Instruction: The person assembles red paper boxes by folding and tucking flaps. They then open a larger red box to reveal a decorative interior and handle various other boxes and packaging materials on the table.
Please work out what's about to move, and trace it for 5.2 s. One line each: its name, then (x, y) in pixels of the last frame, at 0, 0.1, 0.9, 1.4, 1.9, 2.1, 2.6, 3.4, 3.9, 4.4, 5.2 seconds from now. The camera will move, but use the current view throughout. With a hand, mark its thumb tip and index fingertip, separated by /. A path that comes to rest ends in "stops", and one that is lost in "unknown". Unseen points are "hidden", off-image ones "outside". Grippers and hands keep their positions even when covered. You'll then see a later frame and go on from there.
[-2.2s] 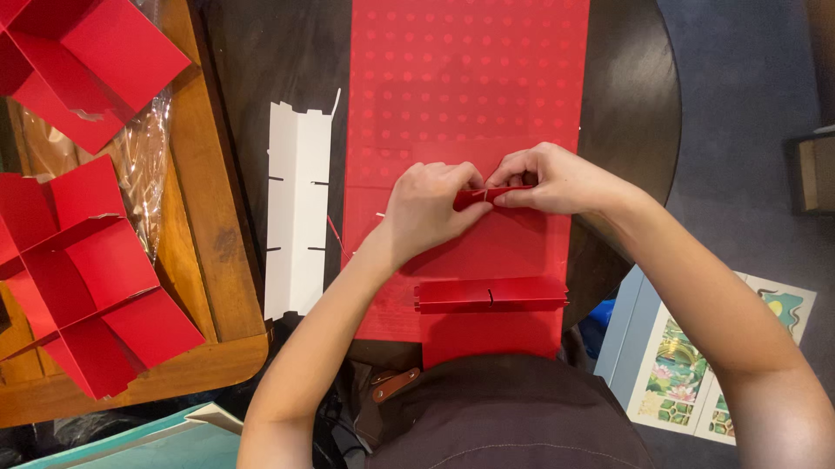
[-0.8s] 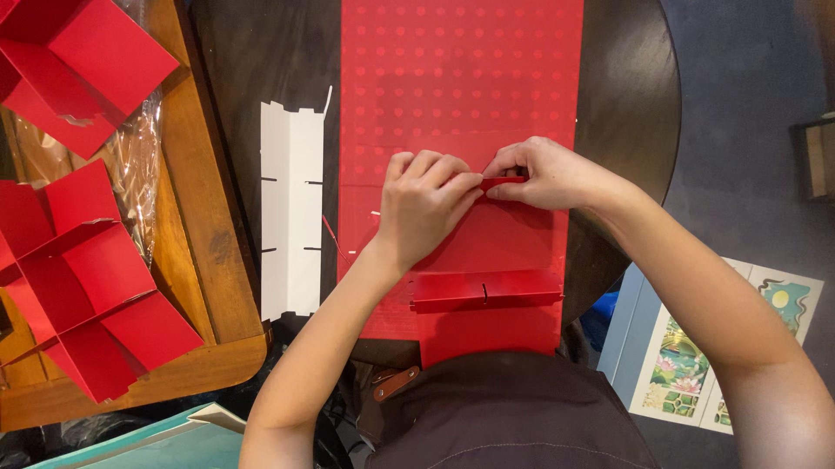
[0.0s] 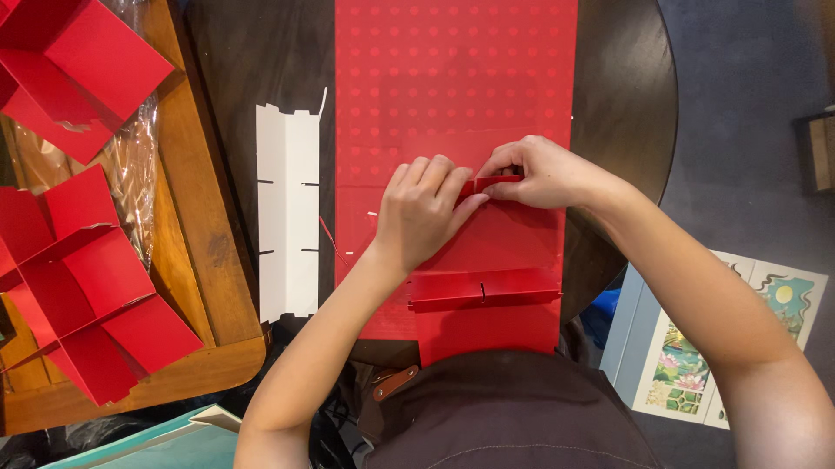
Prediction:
red slotted cardboard divider panel: (480, 188) (480, 187) (482, 188) (479, 183) (479, 187) (478, 188) (478, 188) (474, 190) (476, 189) (457, 204) (461, 192)
red slotted cardboard divider panel: (484, 294) (484, 294) (484, 294) (484, 294) (484, 294) (484, 294) (484, 294) (484, 294) (484, 294) (484, 294) (478, 248)
long red-and-white slotted divider strip: (288, 214) (288, 214) (288, 214) (288, 214) (288, 214) (288, 214) (288, 214) (288, 214) (288, 214) (288, 214) (293, 195)
left hand: (481, 195)/(461, 178) (485, 190)/(450, 182) (469, 197)/(475, 182) (472, 182)/(464, 180) (472, 180)/(460, 180) (472, 181)/(461, 178) (472, 184)/(460, 184) (341, 194)/(334, 169) (383, 260)/(361, 211) (442, 203)/(444, 200) (310, 221)/(278, 194)
right hand: (490, 195)/(481, 184) (488, 194)/(482, 184) (489, 193)/(481, 180) (487, 192)/(477, 184) (484, 193)/(474, 184) (484, 194)/(477, 185) (481, 192)/(474, 186) (492, 192)/(484, 186) (499, 191)/(492, 186) (488, 202)/(472, 187) (501, 254)/(505, 233)

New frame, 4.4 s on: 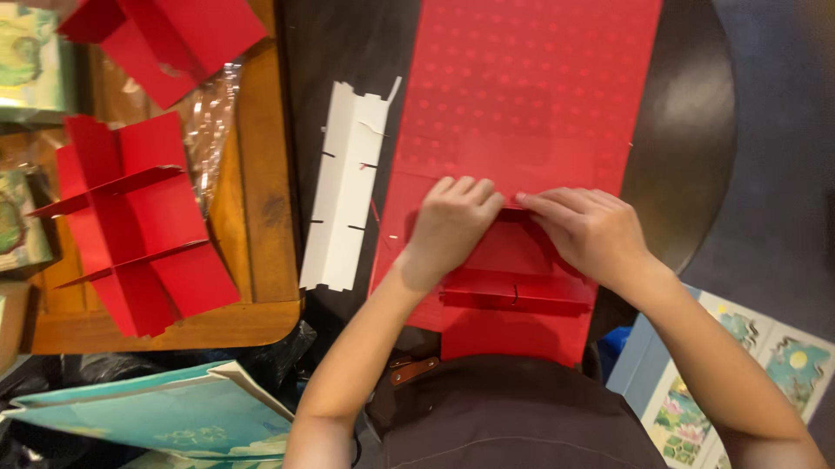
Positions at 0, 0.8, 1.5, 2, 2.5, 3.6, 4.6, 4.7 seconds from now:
red slotted cardboard divider panel: (513, 214) (516, 201) (513, 205) (526, 178) (568, 163) (568, 163) (568, 163) (577, 153)
red slotted cardboard divider panel: (514, 294) (518, 259) (517, 268) (485, 252) (483, 251) (478, 258) (483, 259) (489, 255)
long red-and-white slotted divider strip: (343, 188) (346, 183) (284, 125) (515, 186) (566, 178) (544, 201) (551, 194) (559, 185)
left hand: (487, 208)/(489, 206) (354, 209)/(327, 177) (293, 215)/(264, 154) (472, 244)/(462, 226) (509, 227)/(498, 204) (477, 264)/(476, 259) (481, 260)/(482, 247) (495, 264)/(485, 242)
right hand: (537, 214)/(522, 197) (540, 270)/(547, 248) (535, 279)/(546, 256) (497, 268)/(512, 246) (501, 274)/(504, 254) (503, 274)/(498, 261) (564, 243)/(585, 213) (587, 230)/(638, 189)

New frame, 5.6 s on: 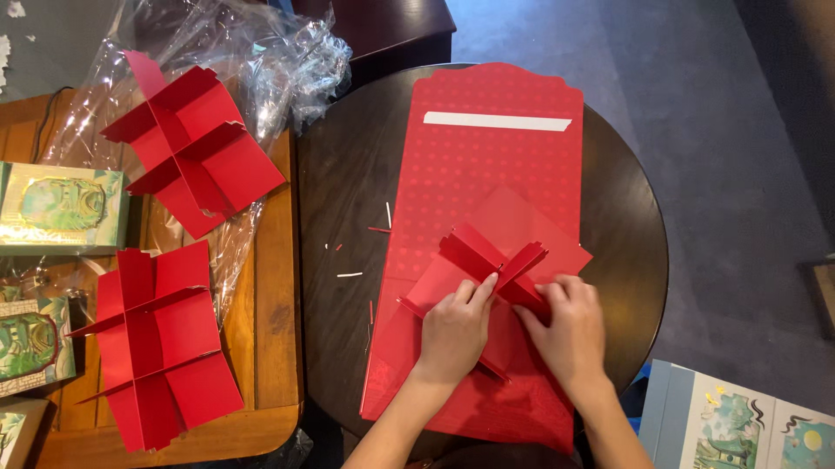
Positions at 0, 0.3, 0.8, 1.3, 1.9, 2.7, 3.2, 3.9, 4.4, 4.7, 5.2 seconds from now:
red slotted cardboard divider panel: (502, 264) (484, 272) (478, 272) (481, 277) (480, 284) (483, 286) (483, 298) (13, 296) (95, 282) stops
red slotted cardboard divider panel: (451, 339) (445, 335) (444, 333) (450, 336) (449, 339) (452, 339) (466, 357) (67, 355) (96, 367) stops
long red-and-white slotted divider strip: (496, 287) (488, 283) (480, 277) (485, 283) (481, 287) (475, 304) (478, 320) (10, 334) (69, 327) stops
left hand: (490, 301)/(491, 277) (484, 292)/(477, 291) (474, 292)/(469, 294) (481, 292)/(474, 295) (473, 299)/(466, 298) (447, 353)/(451, 339) (456, 379)/(449, 348) (31, 373)/(5, 367) (256, 415)/(238, 395) (374, 333)/(354, 303) (480, 278)/(487, 237)
right hand: (522, 307)/(539, 288) (495, 294)/(498, 284) (491, 292)/(489, 282) (497, 291)/(494, 283) (497, 299)/(494, 290) (503, 302)/(505, 295) (514, 309)/(516, 303) (524, 311)/(533, 290) (591, 312)/(631, 277) (608, 332)/(617, 300) (550, 338)/(586, 293)

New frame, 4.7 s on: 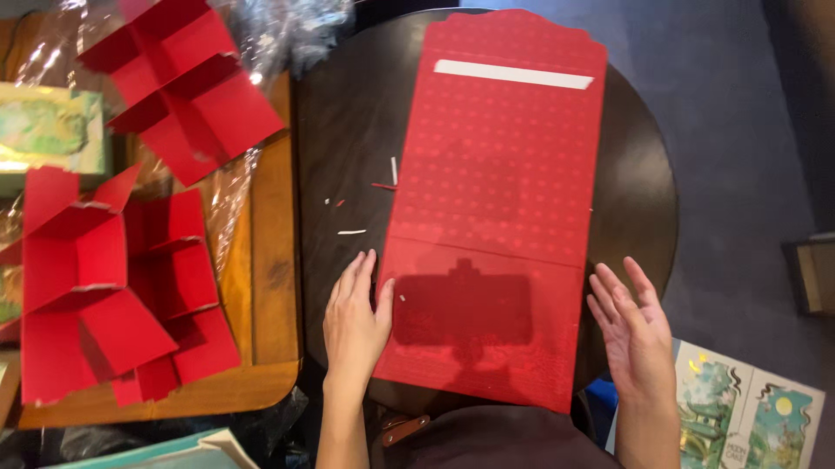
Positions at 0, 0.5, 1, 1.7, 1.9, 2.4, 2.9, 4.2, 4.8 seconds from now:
large red dotted box cover with illustrated front: (496, 206) (496, 206) (496, 206) (513, 207) (523, 210) (550, 211) (723, 206) (544, 227) (525, 216)
left hand: (390, 281)/(370, 251) (494, 238)/(505, 197) (449, 319)/(437, 272) (434, 298)/(411, 261) (435, 294)/(407, 257) (514, 331)/(498, 296) (800, 446)/(726, 282) (450, 300)/(483, 268) (460, 249)/(440, 239)
right hand: (620, 294)/(628, 266) (561, 299)/(601, 255) (594, 303)/(618, 268) (620, 292)/(627, 261) (630, 294)/(641, 262) (675, 283)/(680, 258) (682, 254)/(668, 238) (637, 278)/(633, 244) (606, 256)/(611, 245)

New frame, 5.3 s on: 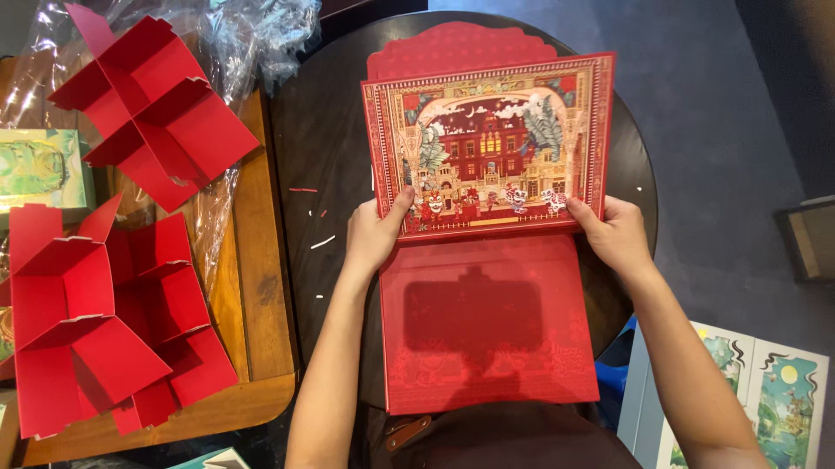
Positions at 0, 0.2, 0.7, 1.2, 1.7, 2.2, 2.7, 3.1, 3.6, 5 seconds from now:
large red dotted box cover with illustrated front: (485, 167) (480, 167) (473, 171) (473, 234) (490, 231) (482, 224) (477, 236) (481, 264) (482, 279) (484, 287)
left hand: (410, 190)/(403, 216) (405, 187)/(404, 208) (402, 186)/(397, 193) (411, 342)/(418, 321) (384, 283)/(399, 267) (382, 123)/(358, 106) (387, 142)/(377, 115) (393, 171)/(387, 136) (394, 186)/(389, 173) (406, 199)/(427, 178)
right hand: (572, 200)/(569, 205) (569, 196)/(563, 207) (565, 188)/(554, 201) (598, 308)/(571, 277) (626, 179)/(616, 157) (540, 88)/(569, 56) (548, 113)/(560, 86) (553, 154)/(553, 122) (551, 173)/(552, 156) (550, 184)/(538, 165)

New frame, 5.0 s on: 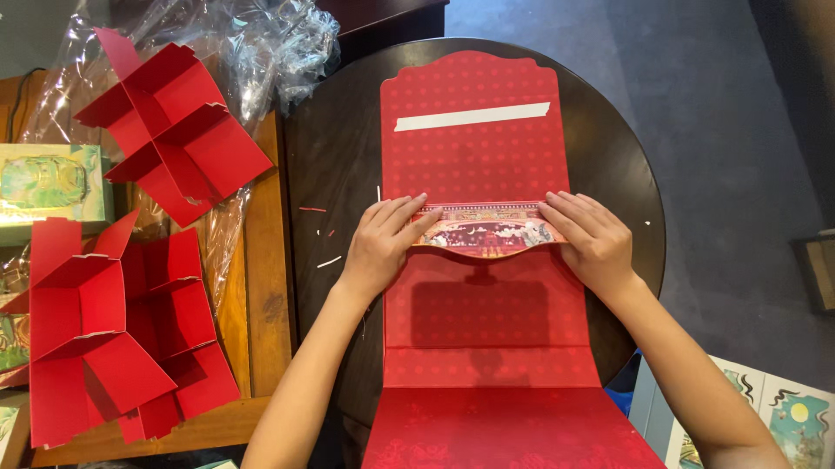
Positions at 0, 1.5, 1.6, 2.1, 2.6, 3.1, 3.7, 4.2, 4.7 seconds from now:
large red dotted box cover with illustrated front: (487, 319) (488, 306) (488, 307) (489, 308) (492, 302) (485, 312) (491, 272) (481, 273) (473, 279)
left hand: (413, 227)/(435, 208) (391, 206)/(393, 199) (391, 210)/(393, 201) (386, 213)/(390, 209) (393, 223)/(390, 192) (380, 413)/(387, 377) (381, 328)/(381, 342) (382, 318)/(382, 337) (359, 332)/(361, 313)
right hand: (555, 219)/(544, 201) (568, 204)/(570, 194) (563, 207)/(568, 197) (561, 213)/(568, 201) (581, 216)/(616, 168) (598, 411)/(577, 364) (588, 329)/(588, 323) (581, 318)/(579, 318) (608, 193)/(602, 177)

